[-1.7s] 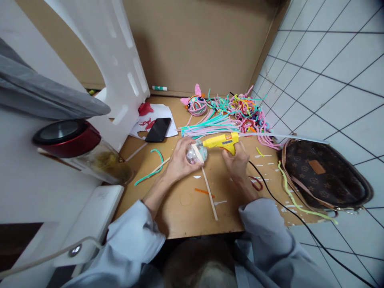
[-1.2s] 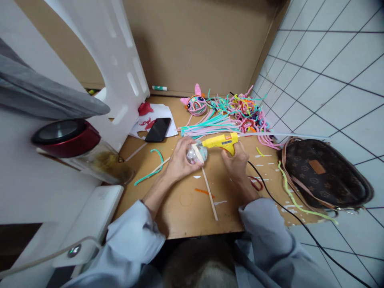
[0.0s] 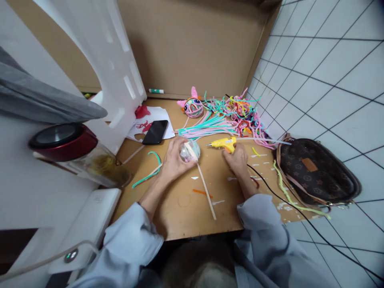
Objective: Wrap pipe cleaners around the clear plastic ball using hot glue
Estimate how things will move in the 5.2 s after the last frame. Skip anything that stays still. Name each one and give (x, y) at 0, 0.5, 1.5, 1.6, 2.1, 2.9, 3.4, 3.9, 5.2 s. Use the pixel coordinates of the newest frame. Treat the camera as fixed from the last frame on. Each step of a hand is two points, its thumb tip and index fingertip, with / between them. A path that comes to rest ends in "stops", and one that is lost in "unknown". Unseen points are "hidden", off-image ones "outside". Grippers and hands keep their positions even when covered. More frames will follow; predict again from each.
clear plastic ball: (190, 151) (182, 145) (191, 152) stops
long cream pipe cleaner: (205, 187) (204, 182) (263, 167) (256, 177) (261, 167) (255, 174) (247, 184) (240, 189) (237, 192)
left hand: (194, 160)/(189, 142) (187, 152)/(178, 136) (196, 161)/(190, 143) (196, 161)/(189, 143) (197, 163)/(190, 143) (198, 164)/(192, 144) stops
right hand: (225, 149)/(231, 145) (209, 160)/(202, 159) (220, 149)/(211, 147) (220, 154)/(210, 152) (229, 152)/(216, 152) (216, 151)/(210, 150) (211, 158)/(203, 155) (208, 159)/(200, 157) (208, 159)/(198, 157)

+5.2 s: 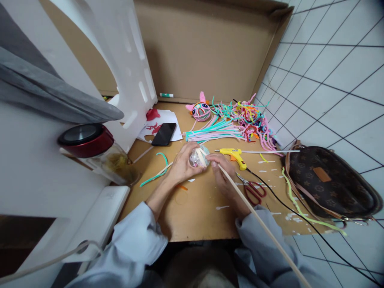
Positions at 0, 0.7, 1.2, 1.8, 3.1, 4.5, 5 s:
long cream pipe cleaner: (243, 198) (236, 199) (230, 201) (230, 204) (228, 206) stops
right hand: (214, 163)/(205, 161) (209, 162)/(204, 153) (208, 161)/(204, 155) stops

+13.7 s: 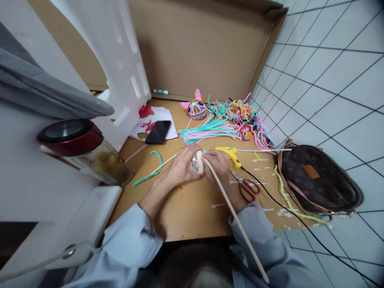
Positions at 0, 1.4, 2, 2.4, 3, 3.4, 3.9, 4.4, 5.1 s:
long cream pipe cleaner: (231, 206) (231, 207) (231, 209) (231, 209) (231, 208) (232, 209) (233, 202) (223, 198) (223, 199)
left hand: (200, 172)/(202, 151) (202, 173)/(202, 148) (201, 172)/(203, 151) (201, 172)/(202, 148) (201, 173)/(203, 150) (201, 173)/(203, 152) (201, 171)/(202, 152) (201, 171)/(199, 149) (199, 167)/(195, 147)
right hand: (205, 157)/(202, 159) (207, 157)/(203, 159) (206, 158)/(201, 159) (207, 158)/(202, 159) (207, 158)/(202, 160) (206, 157)/(202, 160) (204, 159)/(202, 158) (226, 151)/(233, 149) (229, 152)/(237, 148)

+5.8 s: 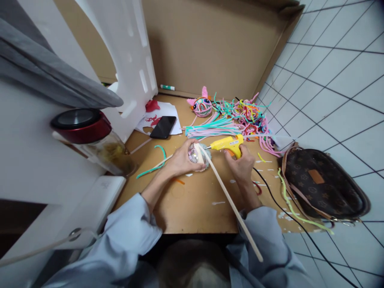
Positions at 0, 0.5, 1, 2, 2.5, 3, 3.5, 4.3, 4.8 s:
yellow hot glue gun: (229, 144) (227, 144) (227, 144) (227, 145) (227, 144) (230, 144) (233, 153) (241, 158) (241, 158)
long cream pipe cleaner: (230, 199) (232, 200) (234, 202) (237, 202) (237, 203) (238, 202) (234, 200) (246, 195) (245, 197)
right hand: (227, 150)/(233, 149) (226, 150)/(232, 152) (227, 151)/(232, 155) (228, 153)/(236, 158) (228, 152)/(235, 157) (228, 152)/(235, 154) (233, 157)/(239, 157) (216, 160)/(207, 159) (207, 165)/(206, 158)

